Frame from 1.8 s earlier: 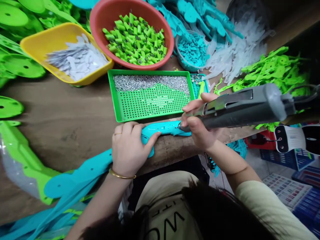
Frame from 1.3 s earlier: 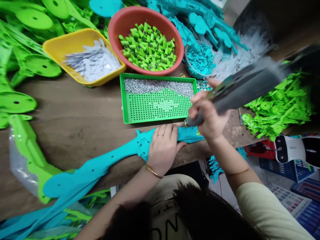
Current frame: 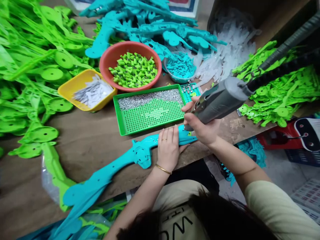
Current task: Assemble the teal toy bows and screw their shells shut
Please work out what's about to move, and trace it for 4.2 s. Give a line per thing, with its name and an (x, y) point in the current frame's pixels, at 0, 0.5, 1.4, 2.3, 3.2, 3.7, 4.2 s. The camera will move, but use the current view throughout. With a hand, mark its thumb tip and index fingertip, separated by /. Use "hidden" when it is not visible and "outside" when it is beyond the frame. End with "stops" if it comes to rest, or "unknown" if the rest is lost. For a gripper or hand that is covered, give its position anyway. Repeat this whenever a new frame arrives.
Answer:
gray electric screwdriver: (218, 101) (209, 91) (196, 75) (227, 87) (235, 83) (233, 103) (231, 118)

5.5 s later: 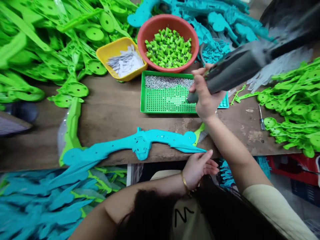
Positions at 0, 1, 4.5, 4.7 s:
gray electric screwdriver: (233, 69) (251, 110) (247, 108) (247, 108)
left hand: (213, 148)/(213, 156) (204, 151)/(201, 132) outside/(214, 184) (158, 223)/(164, 163)
right hand: (198, 74)/(200, 71) (209, 113)/(216, 101) (209, 171)/(200, 159) (204, 175)/(190, 158)

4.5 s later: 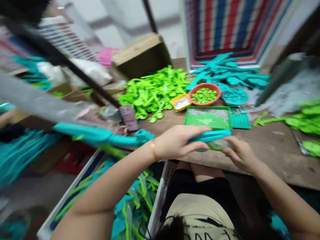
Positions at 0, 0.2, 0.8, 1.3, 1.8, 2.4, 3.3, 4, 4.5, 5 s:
teal toy bow with green limbs: (142, 139) (142, 139) (174, 144) (208, 142) (204, 149) (197, 152) (197, 144) (208, 142) (197, 140) (200, 141)
left hand: (211, 151)/(217, 134) (193, 140)/(197, 128) (123, 131)/(116, 128) (164, 148)/(166, 150) (156, 162)/(163, 157) (153, 152)/(157, 151) (179, 148)/(180, 142) (207, 144)/(208, 139) (197, 146)/(193, 137) (197, 146)/(194, 139)
right hand: (223, 150)/(218, 143) (217, 145)/(209, 134) unknown

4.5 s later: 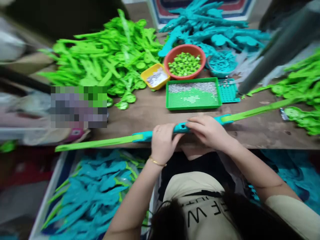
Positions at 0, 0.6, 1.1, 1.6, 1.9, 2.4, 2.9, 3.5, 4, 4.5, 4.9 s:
teal toy bow with green limbs: (182, 127) (186, 128) (182, 125) (184, 124) (184, 124) (210, 121) (218, 126) (220, 124) (180, 146) (92, 174) (111, 164)
left hand: (183, 134)/(177, 125) (183, 134)/(179, 127) (181, 133)/(179, 122) (181, 132)/(178, 122) (179, 133)/(177, 123) (122, 144)/(101, 141) (144, 154)/(138, 149) (145, 148)/(143, 142) (167, 161)/(170, 152) (96, 178)/(82, 175) (109, 167)/(100, 164)
right hand: (193, 131)/(186, 126) (198, 130)/(191, 122) (197, 128)/(185, 123) (273, 105)/(272, 97) (267, 105)/(263, 105) unknown

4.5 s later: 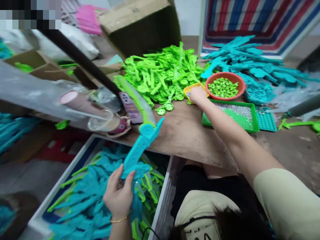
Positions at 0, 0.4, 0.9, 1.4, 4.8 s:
teal toy bow with green limbs: (129, 167) (145, 161) (160, 154) (166, 158) hidden
small white plastic tab: hidden (193, 95) (170, 138) hidden hidden
left hand: (132, 172)/(121, 165) (144, 164)/(136, 158) (163, 157)/(155, 152) (169, 159)/(161, 153) (305, 221)/(296, 192)
right hand: (184, 90)/(187, 87) (188, 89)/(188, 86) (171, 137)/(171, 138) (173, 144)/(173, 146) (313, 205)/(318, 182)

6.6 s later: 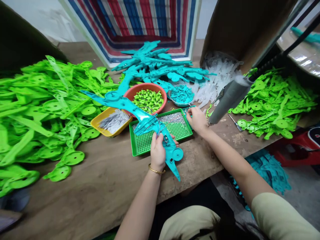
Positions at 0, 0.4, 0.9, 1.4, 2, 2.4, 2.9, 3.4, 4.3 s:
teal bow half shell with wires: (146, 123) (146, 123) (146, 122) (146, 122) (143, 129) (134, 144) outside (151, 174) (159, 180)
left hand: (164, 132)/(166, 134) (161, 134)/(160, 132) (164, 132)/(165, 133) (165, 132)/(165, 133) (160, 139)/(162, 137) (154, 155)/(156, 156) (122, 216)/(105, 210) (176, 175)/(175, 172) (131, 180)/(127, 172)
right hand: (188, 113)/(187, 113) (167, 138)/(167, 138) (190, 109)/(189, 111) (191, 108)/(190, 107) (165, 147)/(162, 146) (156, 164)/(162, 158) (108, 212)/(100, 200) (180, 184)/(177, 176) (193, 180)/(186, 176)

